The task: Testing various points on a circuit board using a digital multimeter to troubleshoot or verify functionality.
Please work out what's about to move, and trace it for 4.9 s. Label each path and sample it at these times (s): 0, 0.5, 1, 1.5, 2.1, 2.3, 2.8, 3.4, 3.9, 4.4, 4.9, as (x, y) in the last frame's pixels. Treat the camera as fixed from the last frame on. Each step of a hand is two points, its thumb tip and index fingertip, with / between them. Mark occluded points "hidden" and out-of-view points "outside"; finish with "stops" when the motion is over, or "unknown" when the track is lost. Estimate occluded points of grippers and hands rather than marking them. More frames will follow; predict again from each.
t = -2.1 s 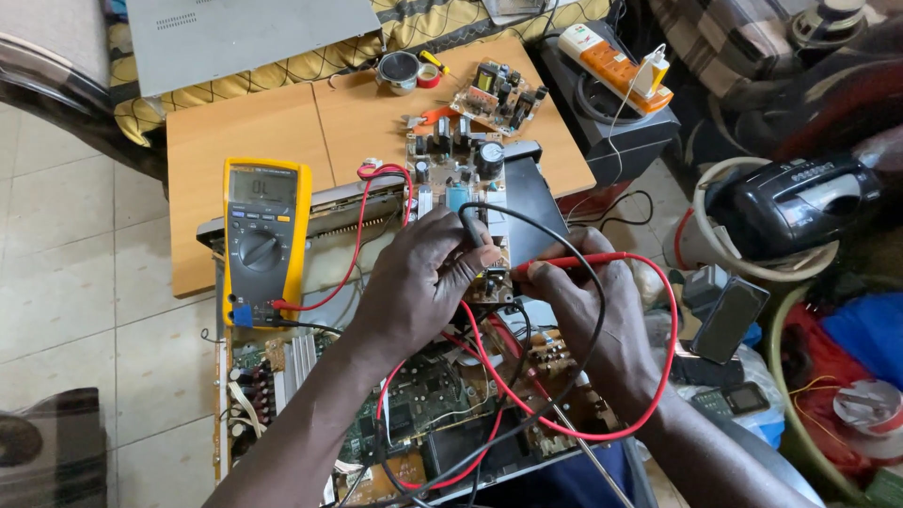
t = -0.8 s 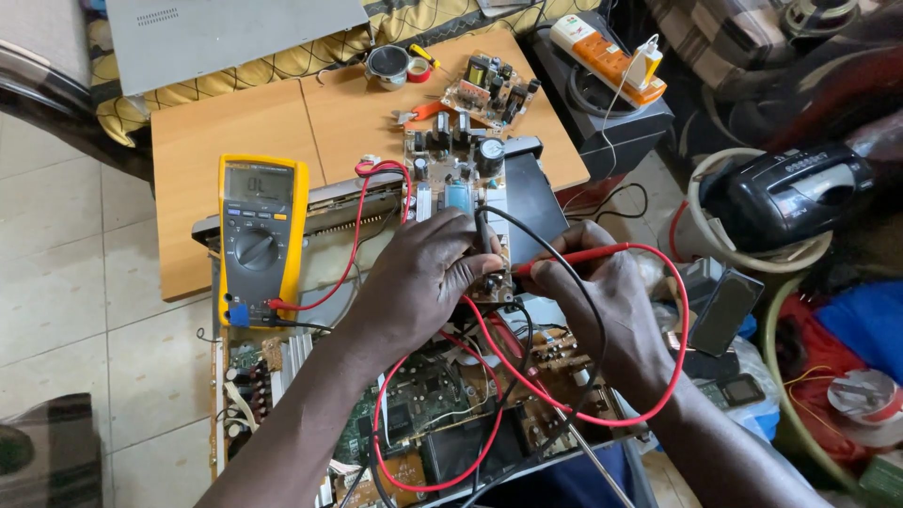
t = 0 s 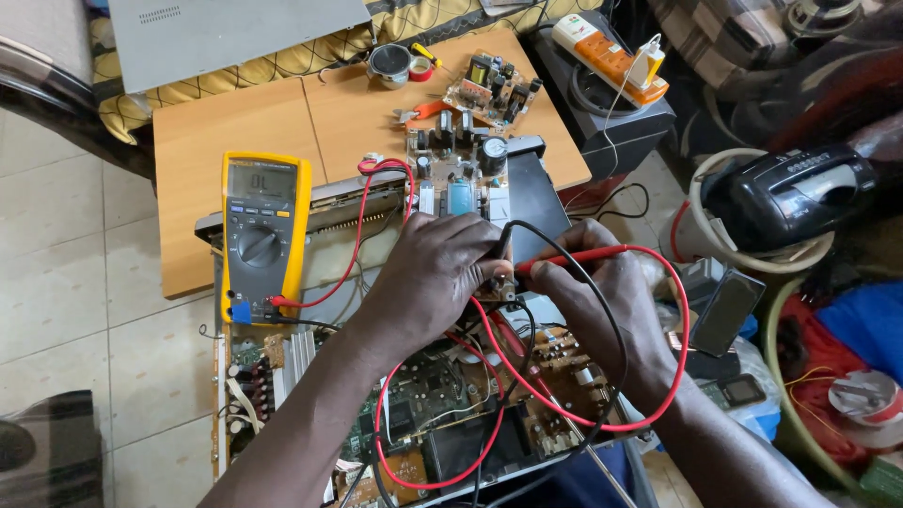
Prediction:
black multimeter probe: (501, 246) (500, 243) (500, 243) (499, 244) (499, 246) (499, 246) (498, 246) (487, 246) (454, 253) (451, 305) (397, 279)
left hand: (508, 267)/(510, 253) (508, 265)/(508, 253) (509, 266)/(507, 254) (509, 266)/(507, 255) (507, 267)/(507, 255) (506, 265)/(507, 255) (506, 265)/(505, 257) (498, 261)/(493, 258) (479, 271)/(486, 263) (457, 322)/(464, 312) (435, 296)/(444, 282)

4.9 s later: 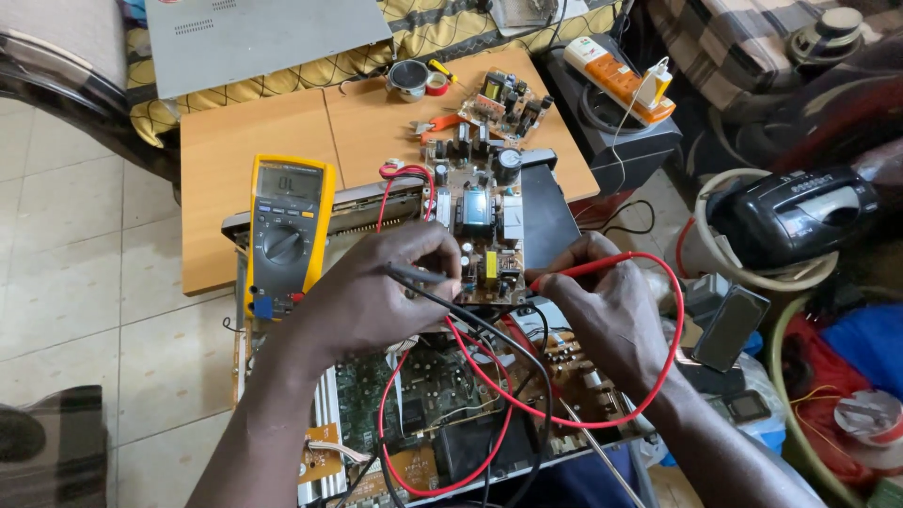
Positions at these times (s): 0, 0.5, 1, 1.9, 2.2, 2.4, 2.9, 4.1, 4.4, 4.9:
circuit board with green underside: (476, 213) (476, 213) (482, 211) (512, 172) (485, 169) (502, 179) (508, 194) stops
red multimeter probe: (580, 270) (610, 241) (605, 249) (552, 249) (586, 231) (607, 222) (617, 226) (612, 258) (598, 262) (628, 260)
black multimeter probe: (418, 275) (463, 268) (455, 277) (413, 225) (377, 237) (402, 239) (426, 249) (413, 230) (410, 224) (413, 221)
left hand: (453, 293)/(462, 280) (486, 251)/(500, 225) (505, 283)/(512, 253) (458, 204)/(451, 189) (412, 196)/(420, 203) (442, 207)/(442, 216) (468, 234)/(462, 244) (455, 224)/(442, 222) stops
right hand: (537, 280)/(541, 275) (574, 233)/(578, 226) (579, 235)/(560, 225) (502, 258)/(502, 234) (525, 247)/(533, 209) (556, 248)/(562, 204) (572, 241)/(576, 202) (563, 292)/(590, 253) (532, 297)/(565, 262) (582, 277)/(603, 252)

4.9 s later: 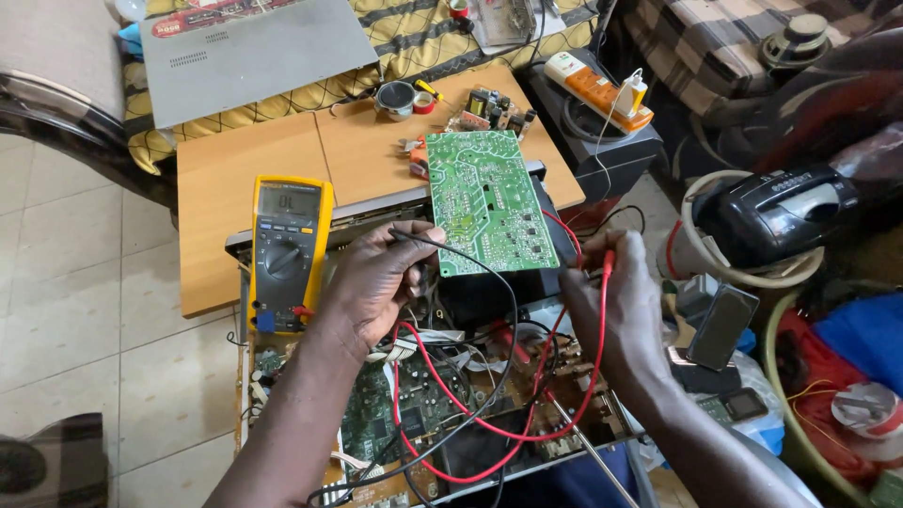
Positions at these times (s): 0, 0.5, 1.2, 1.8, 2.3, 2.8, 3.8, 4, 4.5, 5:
circuit board with green underside: (488, 202) (488, 205) (464, 178) (559, 176) (582, 190) (564, 200) (564, 183) (580, 176) (512, 177) (462, 164)
red multimeter probe: (608, 262) (586, 175) (500, 144) hidden hidden hidden hidden hidden (556, 148) (482, 133)
black multimeter probe: (402, 234) (415, 243) (403, 251) (424, 247) (394, 235) (403, 230) (400, 233) (411, 253) (380, 297) (376, 277)
left hand: (440, 234)/(431, 231) (445, 249)/(436, 237) (451, 240)/(443, 249) (448, 248)/(435, 237) (427, 238)/(412, 233) (429, 240)/(428, 231) (434, 232)/(431, 229) (457, 233)/(438, 255) (430, 321)/(411, 327) (439, 296)/(427, 301)
right hand: (565, 281)/(584, 256) (527, 183)/(566, 150) (433, 205)/(486, 133) (559, 141)/(539, 130) (586, 144)/(564, 141) (569, 147)/(542, 142) (558, 144)/(528, 122) (575, 117)/(557, 114) (501, 156)/(516, 122) (425, 197)/(454, 151)

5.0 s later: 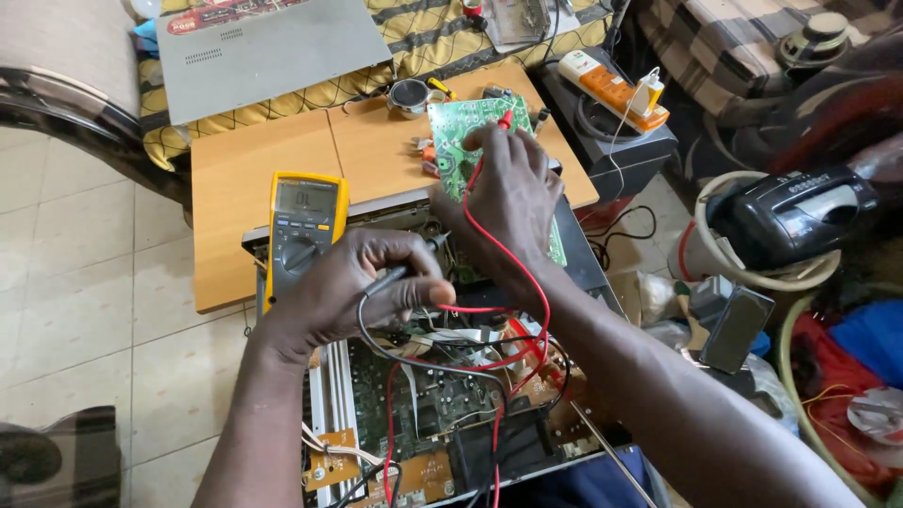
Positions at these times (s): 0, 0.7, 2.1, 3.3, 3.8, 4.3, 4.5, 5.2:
circuit board with green underside: (477, 162) (468, 189) (474, 193) (477, 193) (477, 196) (470, 192) (466, 187) (464, 182)
red multimeter probe: (498, 131) (546, 194) (589, 247) (594, 243) (597, 244) (596, 234) (589, 230) (574, 232)
black multimeter probe: (394, 275) (428, 248) (449, 263) (452, 266) (409, 249) (385, 246) (380, 247) (371, 250)
left hand: (457, 295)/(443, 300) (461, 227)/(481, 203) (477, 261)/(475, 243) (482, 241)/(474, 219) (432, 228)/(418, 217) (425, 222)/(424, 217) (422, 225)/(418, 214) (426, 218)/(424, 213)
right hand: (439, 195)/(469, 150) (502, 211)/(520, 188) (549, 258)/(546, 235) (536, 260)/(550, 233) (530, 263)/(546, 234) (546, 243)/(558, 220) (540, 248)/(555, 212) (525, 261)/(535, 215)

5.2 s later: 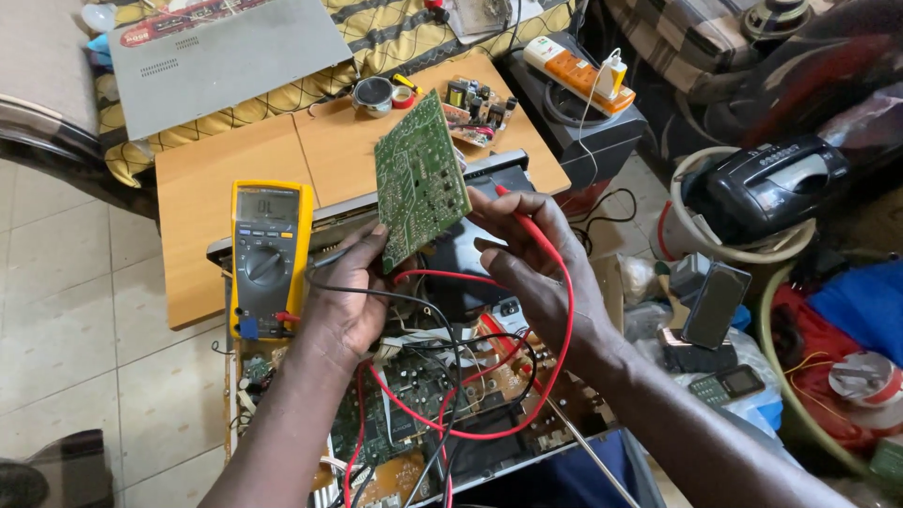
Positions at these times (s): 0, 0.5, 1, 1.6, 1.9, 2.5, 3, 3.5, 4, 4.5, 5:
circuit board with green underside: (420, 181) (409, 178) (409, 178) (409, 177) (408, 179) (408, 178) (405, 180) (405, 180) (411, 180) (443, 192) (446, 194)
red multimeter probe: (529, 224) (518, 228) (517, 232) (512, 230) (507, 228) (508, 227) (505, 241) (503, 246) (523, 239) (565, 240) (564, 241)
black multimeter probe: (336, 255) (340, 259) (339, 255) (334, 255) (332, 257) (332, 257) (329, 260) (329, 259) (337, 259) (365, 250) (350, 255)
left hand: (389, 219)/(388, 214) (388, 236)/(390, 225) (388, 235)/(391, 224) (386, 234)/(389, 223) (387, 232)/(394, 223) (387, 234)/(390, 227) (386, 234)/(388, 229) (386, 235)/(400, 223) (395, 238)/(403, 224) (399, 232)/(396, 222) (376, 213)/(388, 188)
right hand: (482, 257)/(490, 210) (471, 266)/(486, 220) (468, 272)/(485, 218) (469, 267)/(477, 221) (470, 276)/(477, 226) (471, 265)/(479, 225) (478, 279)/(482, 249) (475, 281)/(479, 252) (480, 249)/(490, 236) (516, 237)/(532, 227) (520, 244)/(533, 233)

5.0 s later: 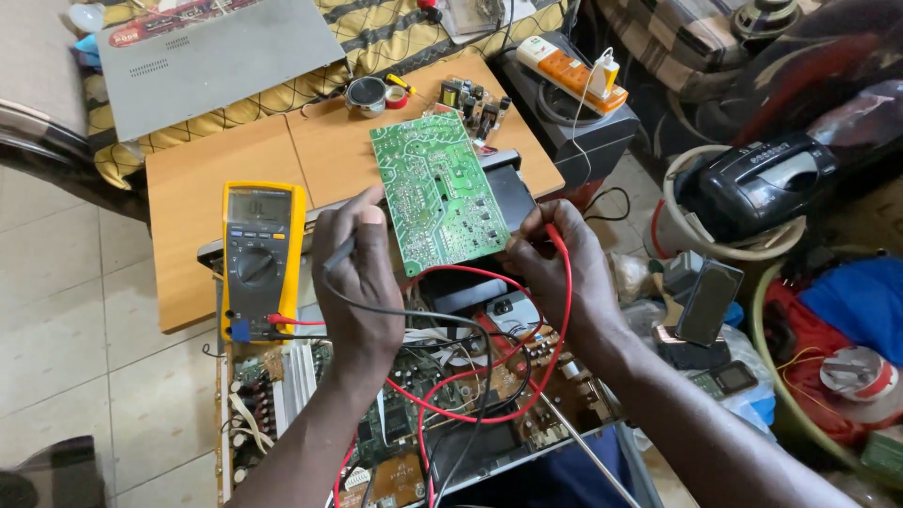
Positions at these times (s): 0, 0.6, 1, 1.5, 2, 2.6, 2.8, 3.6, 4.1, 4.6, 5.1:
red multimeter probe: (556, 238) (554, 240) (567, 226) (560, 228) (555, 229) (552, 226) (552, 226) (552, 225) (553, 224) (558, 219) (548, 226)
black multimeter probe: (340, 254) (442, 262) (441, 244) (439, 246) (441, 249) (442, 248) (442, 248) (444, 248) (450, 254) (450, 254) (431, 255)
left hand: (366, 212)/(379, 186) (474, 248)/(461, 231) (468, 248)/(463, 233) (462, 248)/(460, 232) (463, 249)/(462, 234) (467, 251)/(468, 234) (467, 250)/(468, 235) (468, 249)/(467, 235) (470, 258)/(471, 234) (471, 256)/(472, 237) (461, 251)/(459, 246)
right hand: (512, 242)/(525, 230) (500, 244)/(512, 232) (560, 222)/(541, 192) (531, 229)/(518, 221) (527, 230)/(517, 226) (520, 229)/(514, 230) (521, 229)/(514, 228) (519, 229)/(513, 230) (520, 229)/(516, 231) (525, 209)/(512, 205) (498, 251)/(505, 222)

